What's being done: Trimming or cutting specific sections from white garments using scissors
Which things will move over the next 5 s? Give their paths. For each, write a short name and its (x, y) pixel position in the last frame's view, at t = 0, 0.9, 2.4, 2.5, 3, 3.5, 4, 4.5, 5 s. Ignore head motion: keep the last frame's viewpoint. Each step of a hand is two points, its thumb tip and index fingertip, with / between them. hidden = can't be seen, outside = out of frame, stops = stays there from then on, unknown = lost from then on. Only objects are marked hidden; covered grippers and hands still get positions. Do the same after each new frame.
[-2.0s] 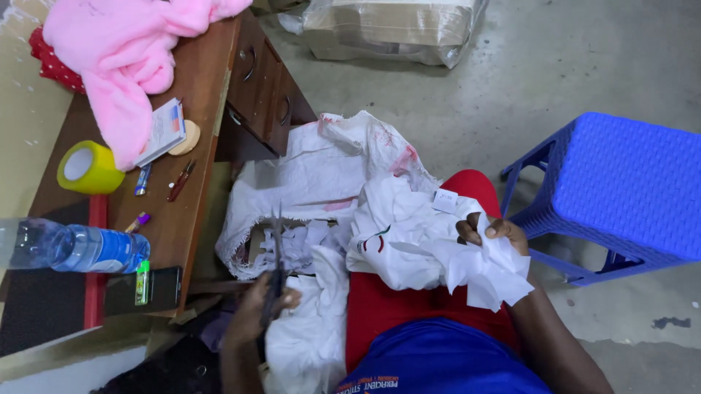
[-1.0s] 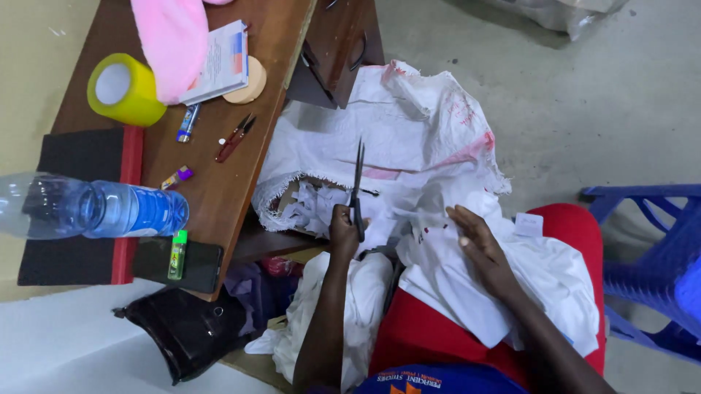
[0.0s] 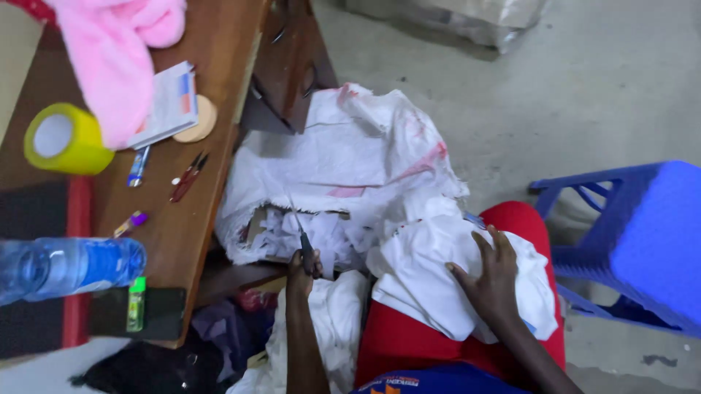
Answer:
black-handled scissors: (303, 241) (446, 313) (490, 302) (483, 285) (445, 268) (456, 266) (416, 262) (484, 282) (484, 288)
white embroidered shirt: (449, 274) (477, 326) (462, 299) (468, 302) (486, 305) (490, 298) (494, 304) (479, 304) (488, 310)
left hand: (317, 250)/(314, 251) (466, 368)/(464, 317) (505, 337)/(490, 313) (484, 315)/(474, 302) (489, 313)/(485, 274) (490, 314)/(486, 274) (447, 298)/(442, 303) (511, 333)/(506, 310) (515, 357)/(515, 330)
right hand: (451, 265)/(475, 235) (498, 329)/(459, 322) (532, 317)/(532, 295) (550, 328)/(545, 313) (543, 311)/(546, 306) (462, 337)/(499, 300) (566, 339)/(577, 370) (523, 341)/(543, 333) (520, 360)/(519, 323)

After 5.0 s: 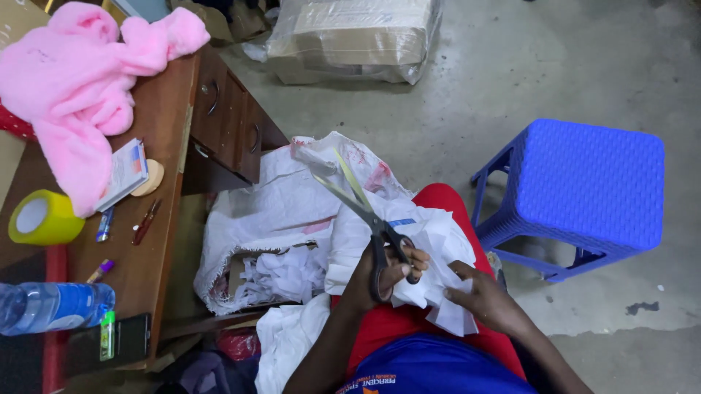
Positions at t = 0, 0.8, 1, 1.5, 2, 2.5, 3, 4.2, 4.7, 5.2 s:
black-handled scissors: (375, 223) (376, 257) (401, 275) (396, 249) (414, 275) (397, 331) (391, 310) (394, 296) (384, 292) (377, 311)
white backing scrap: hidden hidden hidden hidden hidden (456, 237) (444, 252) (418, 284) (431, 271) (450, 262)
left hand: (408, 267)/(410, 252) (411, 291)/(415, 278) (411, 312)/(399, 290) (409, 277)/(390, 266) (432, 320)/(431, 292) (378, 365)/(376, 340) (378, 354)/(371, 332) (384, 333)/(381, 319) (365, 324)/(360, 308) (359, 341)/(355, 324)
right hand: (444, 291)/(443, 266) (431, 308)/(424, 304) (447, 284)/(436, 281) (444, 278)/(437, 279) (426, 281)/(432, 282) (461, 243)/(458, 252) (446, 265)/(440, 266) (415, 300)/(431, 319) (441, 277)/(433, 256) (452, 261)/(443, 254)

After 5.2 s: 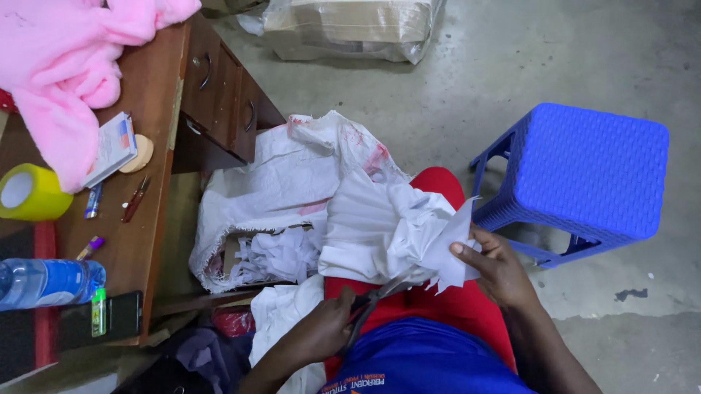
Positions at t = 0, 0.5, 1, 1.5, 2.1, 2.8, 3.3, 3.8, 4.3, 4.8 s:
black-handled scissors: (375, 297) (383, 295) (388, 293) (396, 282) (376, 299) (386, 301) (387, 296) (365, 294) (365, 317) (369, 316)
white backing scrap: (451, 250) (436, 250) (428, 257) (428, 289) (462, 244) (445, 253) (430, 276) (455, 299) (433, 291) (430, 306)
left hand: (355, 326)/(352, 309) (367, 332)/(360, 323) (376, 330)/(367, 316) (381, 324)/(371, 305) (350, 330)/(347, 310) (367, 336)/(357, 327) (370, 326)/(363, 316) (357, 303)/(337, 295) (335, 352)/(335, 340) (340, 360)/(339, 346)
right hand: (453, 248)/(445, 241) (432, 268)/(425, 262) (422, 285)/(414, 277) (429, 285)/(422, 271) (449, 252)/(447, 262) (429, 281)/(425, 282) (412, 297)/(420, 311) (453, 248)/(414, 259) (424, 286)/(423, 280) (415, 300)/(428, 300)

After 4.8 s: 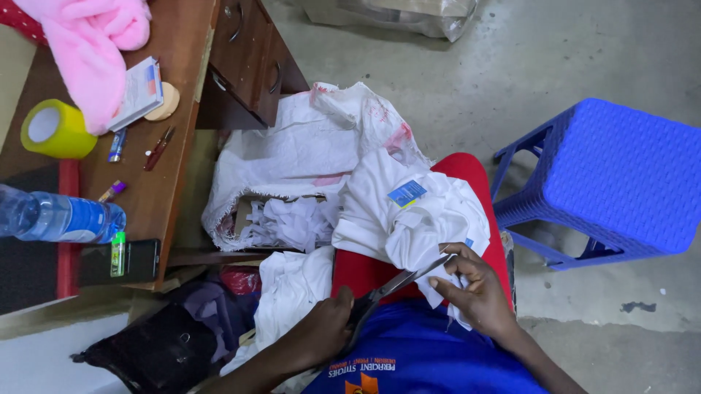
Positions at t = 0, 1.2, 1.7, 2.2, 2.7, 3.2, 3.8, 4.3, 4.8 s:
black-handled scissors: (381, 292) (435, 226) (136, 316) (254, 258) (316, 227) (298, 280) (259, 248) (394, 200) (363, 192)
white embroidered shirt: (407, 217) (414, 216) (365, 225) (304, 305) stops
white embroidered bucket hat: hidden hidden (454, 214) (411, 216) (417, 222) (437, 221) (431, 232) (441, 232) (427, 221)
white backing scrap: (447, 290) (493, 282) (479, 252) (459, 252) (439, 252) (462, 265) (472, 277) (477, 284) (485, 214)
left hand: (348, 330)/(349, 317) (416, 242)/(406, 230) (235, 336)/(234, 304) unknown
right hand: (431, 283)/(445, 284) (491, 260)/(483, 251) (465, 231)/(472, 227) (444, 241)/(440, 212) (416, 221)/(431, 229) (454, 237)/(456, 237) (427, 254)/(434, 209) (441, 232)/(438, 243) (455, 218)/(450, 214)

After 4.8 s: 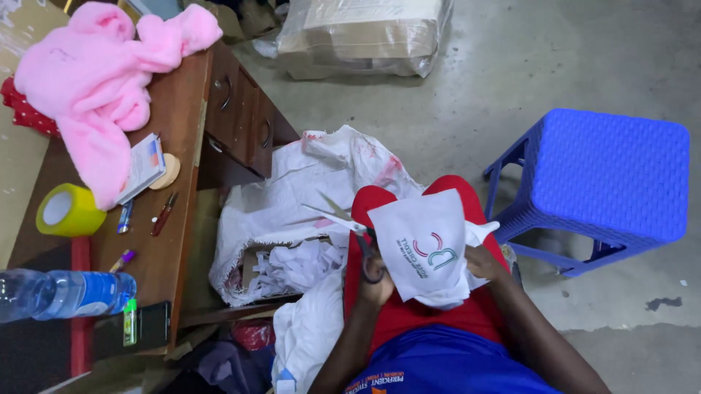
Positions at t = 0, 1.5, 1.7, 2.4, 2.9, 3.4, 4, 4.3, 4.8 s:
black-handled scissors: (359, 230) (404, 240) (413, 265) (365, 208) (412, 305) (416, 301) (427, 278) (428, 260) (420, 242)
white embroidered bucket hat: (425, 247) (439, 256) (432, 251) (433, 246) (437, 237) (429, 242) stops
left hand: (391, 246)/(391, 233) (425, 282)/(416, 267) (424, 301)/(418, 282) (391, 225)/(371, 217) (404, 352)/(398, 335) (416, 329)/(410, 317) (435, 305)/(433, 292) (434, 296)/(436, 270) (433, 279)/(426, 263)
right hand: (452, 240)/(447, 238) (462, 258)/(456, 260) (454, 263)/(464, 276) (460, 239)/(459, 252) (472, 228)/(463, 230) (455, 237)/(449, 242) (447, 241)/(451, 252) (441, 248)/(437, 249) (435, 254)/(445, 269)

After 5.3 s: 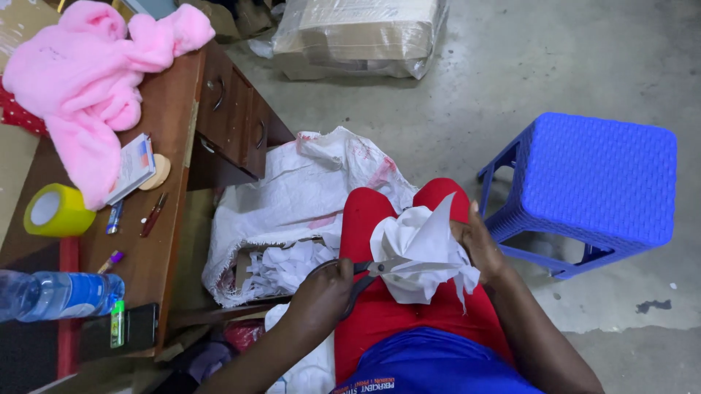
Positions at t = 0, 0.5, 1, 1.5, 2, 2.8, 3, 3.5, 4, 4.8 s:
black-handled scissors: (378, 268) (382, 280) (388, 281) (395, 277) (379, 292) (388, 301) (389, 300) (402, 299) (404, 290) (391, 285)
left hand: (358, 283)/(347, 278) (365, 312)/(361, 299) (372, 317)/(369, 306) (388, 316)/(379, 297) (368, 300)/(357, 295) (373, 334)/(368, 317) (374, 334)/(369, 315) (387, 327)/(382, 307) (382, 322)/(379, 307) (384, 296)/(364, 293)
right hand: (460, 211)/(442, 243) (444, 240)/(441, 239) (428, 264)/(430, 261) (422, 274)/(422, 270) (441, 267)/(430, 244) (442, 270)/(459, 284) (443, 273)/(479, 280) (441, 286)/(465, 297) (438, 286)/(461, 287) (459, 266)/(446, 266)

